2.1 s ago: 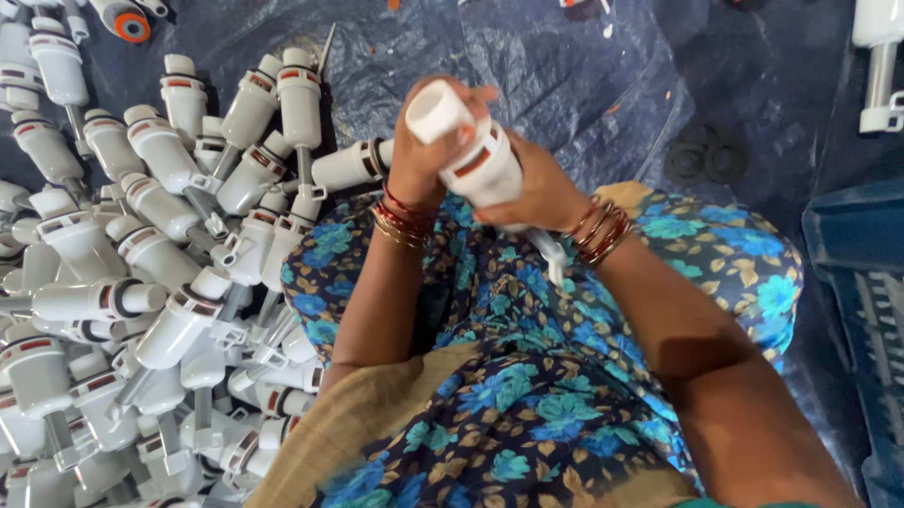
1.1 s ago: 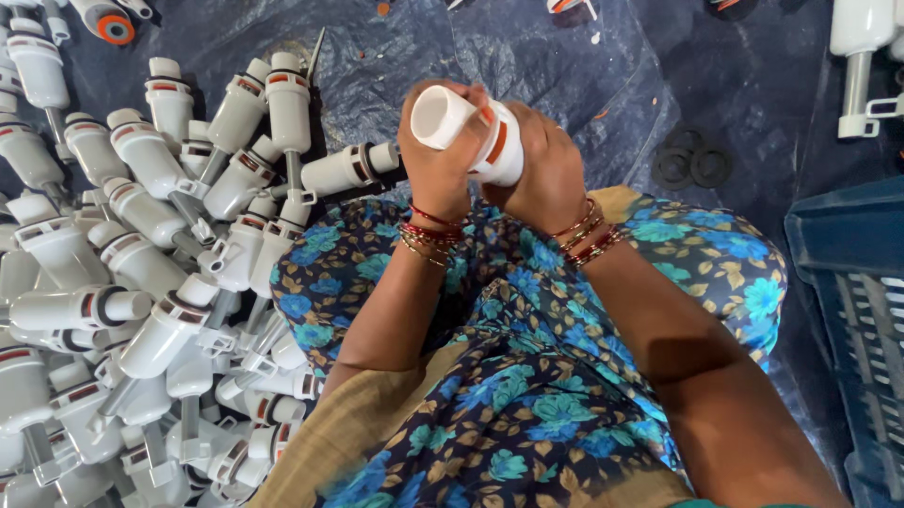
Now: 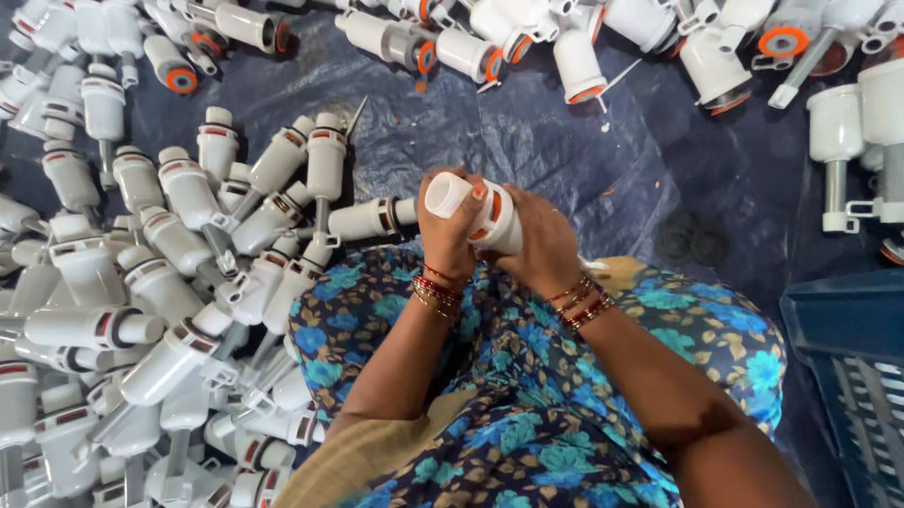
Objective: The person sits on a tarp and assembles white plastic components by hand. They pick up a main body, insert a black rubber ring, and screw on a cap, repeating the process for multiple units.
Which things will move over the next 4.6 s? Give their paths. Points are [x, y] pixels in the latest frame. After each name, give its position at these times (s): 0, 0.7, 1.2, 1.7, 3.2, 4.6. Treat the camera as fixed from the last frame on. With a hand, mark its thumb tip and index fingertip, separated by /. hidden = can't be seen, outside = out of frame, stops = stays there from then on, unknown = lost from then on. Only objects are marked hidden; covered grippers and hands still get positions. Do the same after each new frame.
white valve body with grey stem: [506, 229] [505, 236] [510, 285] [490, 223] [494, 221] [523, 218]
white slotted screw cap: [459, 202] [460, 223] [461, 279] [492, 213] [495, 212] [523, 204]
black rubber ring: hidden hidden hidden hidden [649, 197] [519, 199]
left hand: [480, 185]/[461, 166] [491, 225]/[476, 202] [494, 300]/[484, 267] [524, 226]/[499, 195] [523, 228]/[502, 193] [508, 209]/[507, 173]
right hand: [484, 255]/[507, 185] [471, 260]/[499, 199] [482, 318]/[485, 245] [609, 183]/[659, 163] [656, 201]/[671, 202] [537, 195]/[524, 179]

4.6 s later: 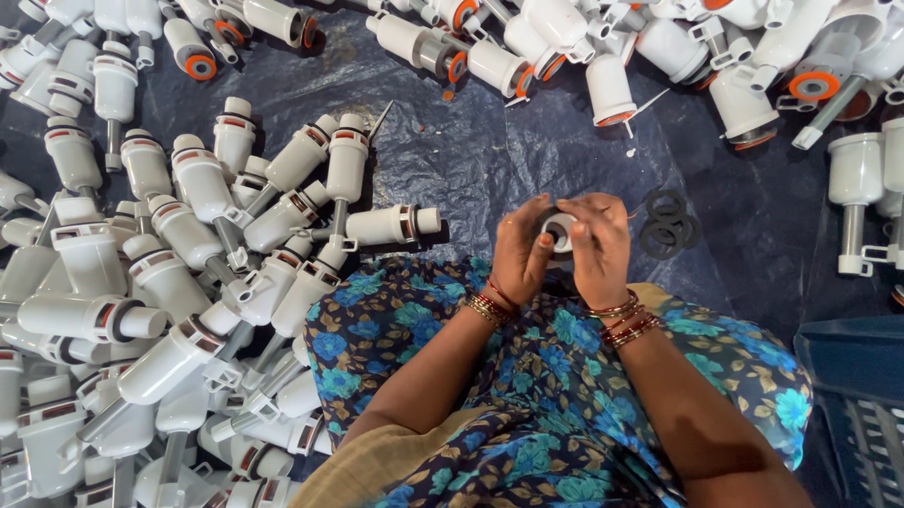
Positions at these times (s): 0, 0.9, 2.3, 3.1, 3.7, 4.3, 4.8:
white valve body with grey stem: [558, 246] [539, 243] [278, 166] [121, 214] stops
white slotted screw cap: [559, 231] [540, 213] [355, 179] [123, 174] stops
white valve body with grey stem: [609, 89] [609, 89] [609, 89] [611, 87] [582, 148] [596, 206] [540, 212]
thin white plastic strip: [648, 103] [648, 103] [648, 103] [658, 98] [599, 209] [590, 219] [581, 231]
left hand: [546, 236]/[544, 200] [530, 225]/[535, 192] [365, 170]/[309, 161] [503, 222]/[493, 205] [511, 226]/[500, 204] [542, 252]/[536, 204] [515, 224]/[507, 209]
right hand: [576, 224]/[562, 206] [543, 231]/[547, 193] [579, 212]/[583, 174] [598, 124]/[634, 97] [571, 169]/[592, 179] [560, 241]/[575, 204] [630, 202]/[660, 172]

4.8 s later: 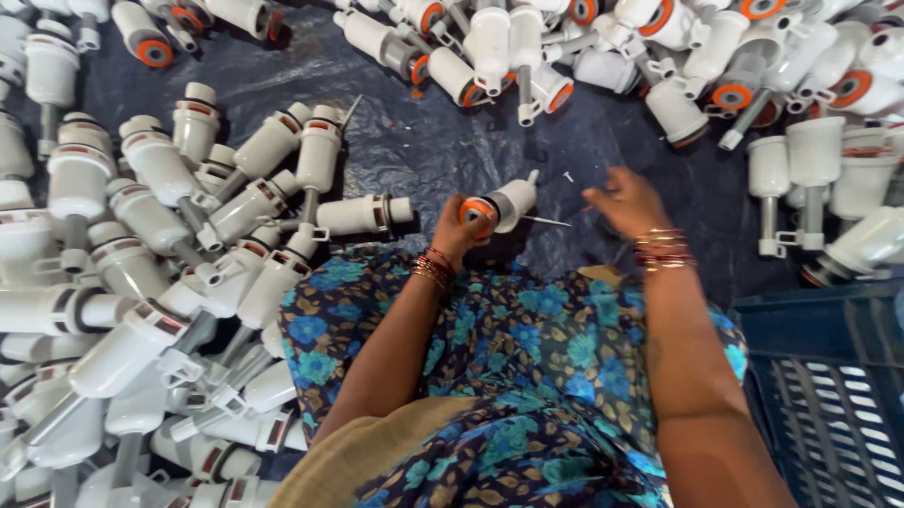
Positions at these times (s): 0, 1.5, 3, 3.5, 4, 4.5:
white valve body with grey stem: [508, 205] [530, 302] [452, 216] [464, 179] stops
white slotted screw cap: hidden hidden [876, 297] [527, 218] [525, 212] [527, 207]
thin white plastic strip: [545, 220] hidden [529, 266] stops
left hand: [488, 212]/[478, 200] [501, 335]/[501, 322] [450, 245]/[445, 229] [464, 210]/[456, 194] [468, 213]/[463, 198] [467, 206]/[460, 193]
right hand: [588, 193]/[612, 170] [790, 277]/[811, 270] [790, 238]/[806, 235] [530, 221]/[538, 222] [534, 210]/[538, 201] [540, 208]/[544, 191]

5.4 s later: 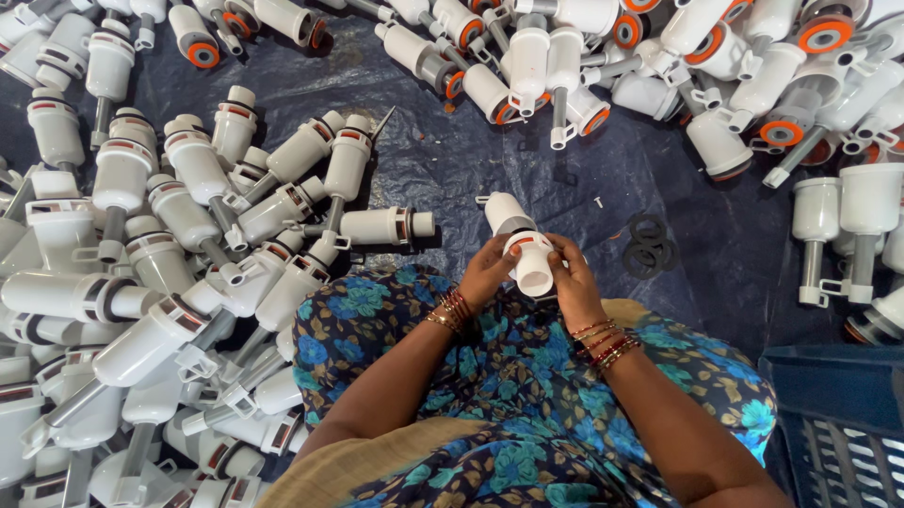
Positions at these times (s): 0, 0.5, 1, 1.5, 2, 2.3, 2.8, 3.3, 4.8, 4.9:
white valve body with grey stem: [508, 217] [512, 219] [519, 220] [519, 223] [522, 217] [520, 214] [518, 215] [539, 252] [523, 281] [525, 281]
white slotted screw cap: [531, 264] [526, 270] [530, 271] [520, 287] [532, 262] [525, 262] [514, 262] [460, 235] [470, 256] [471, 257]
left hand: [516, 250]/[518, 237] [515, 253]/[519, 238] [518, 257]/[514, 241] [515, 272]/[515, 253] [523, 265]/[517, 240] [528, 285]/[512, 230] [534, 285]/[508, 227] [409, 226]/[474, 220] [484, 250]/[499, 240] [485, 252]/[497, 240]
right hand: [551, 252]/[542, 240] [540, 258]/[541, 244] [541, 256]/[545, 245] [518, 278]/[529, 259] [547, 252]/[547, 241] [546, 254]/[542, 246] [530, 259]/[538, 244] [532, 277]/[553, 234] [517, 304]/[527, 251] [517, 304]/[526, 250]

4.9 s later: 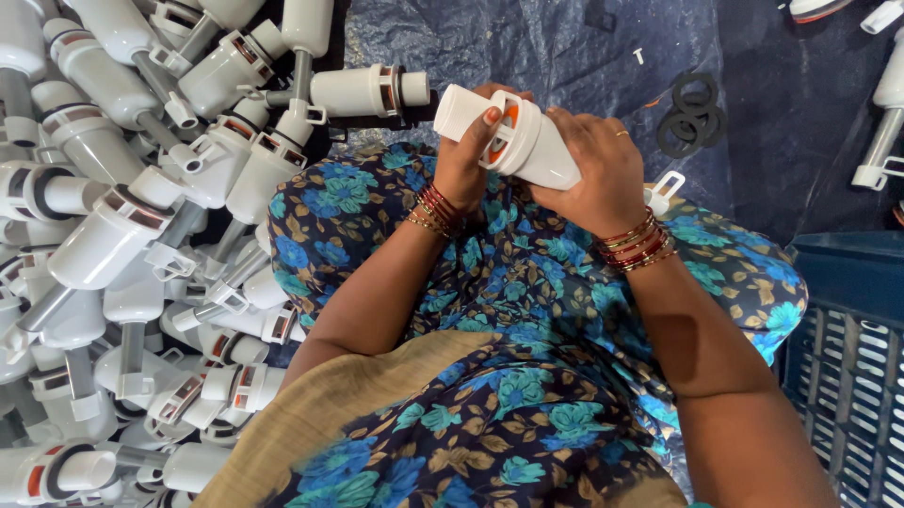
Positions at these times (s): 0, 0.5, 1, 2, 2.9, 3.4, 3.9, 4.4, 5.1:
white valve body with grey stem: [547, 152] [549, 156] [547, 154] [590, 131] [590, 206] [578, 206] [580, 214] [598, 152] [592, 151]
white slotted screw cap: [477, 121] [477, 125] [485, 133] [536, 98] [560, 154] [539, 151] [564, 161] [556, 122] [549, 130]
left hand: [496, 114]/[513, 96] [499, 121]/[512, 97] [514, 134]/[519, 104] [567, 96]/[542, 63] [591, 170]/[591, 125] [581, 156]/[568, 120] [588, 197]/[600, 152] [595, 139]/[584, 103] [583, 127]/[566, 95]
right hand: [535, 182]/[552, 110] [534, 188]/[551, 113] [522, 185]/[550, 115] [544, 159]/[592, 86] [559, 237]/[545, 145] [554, 252]/[530, 145] [551, 249]/[540, 146] [549, 174]/[602, 95] [539, 181]/[581, 105]

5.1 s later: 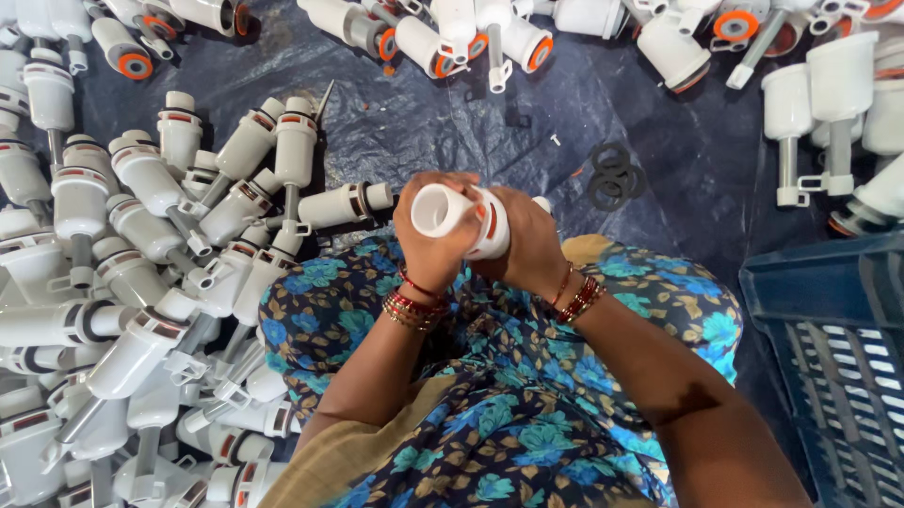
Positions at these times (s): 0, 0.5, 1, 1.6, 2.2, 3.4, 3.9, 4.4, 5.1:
white valve body with grey stem: [493, 226] [437, 219] [421, 198] [423, 201] [422, 207] [404, 203] [77, 192] [62, 149] [62, 149]
white slotted screw cap: [449, 214] [435, 205] [439, 184] [447, 186] [450, 190] [435, 174] [140, 163] [141, 144] [141, 144]
white slotted screw cap: [541, 206] [541, 206] [541, 206] [541, 206] [541, 206] [541, 206] [511, 217] stops
black rubber ring: hidden hidden [603, 170] [600, 129] [440, 188] [423, 186] hidden hidden hidden
white valve body with grey stem: [493, 11] [493, 11] [493, 11] [493, 11] [493, 11] [493, 11] [493, 11] outside [453, 199]
left hand: [475, 209]/[456, 188] [469, 217]/[445, 192] [459, 193]/[431, 167] [466, 199]/[439, 168] [431, 198]/[433, 168] [438, 200]/[407, 162] [349, 176]/[310, 160] [439, 188]/[429, 176] [431, 186]/[411, 162]
right hand: [465, 256]/[480, 195] [498, 228]/[479, 177] [592, 197]/[616, 163] [599, 120]/[601, 129] [455, 184]/[440, 161] [475, 196]/[471, 146] [494, 226]/[503, 188] [494, 66]/[501, 72] [548, 190]/[537, 177]

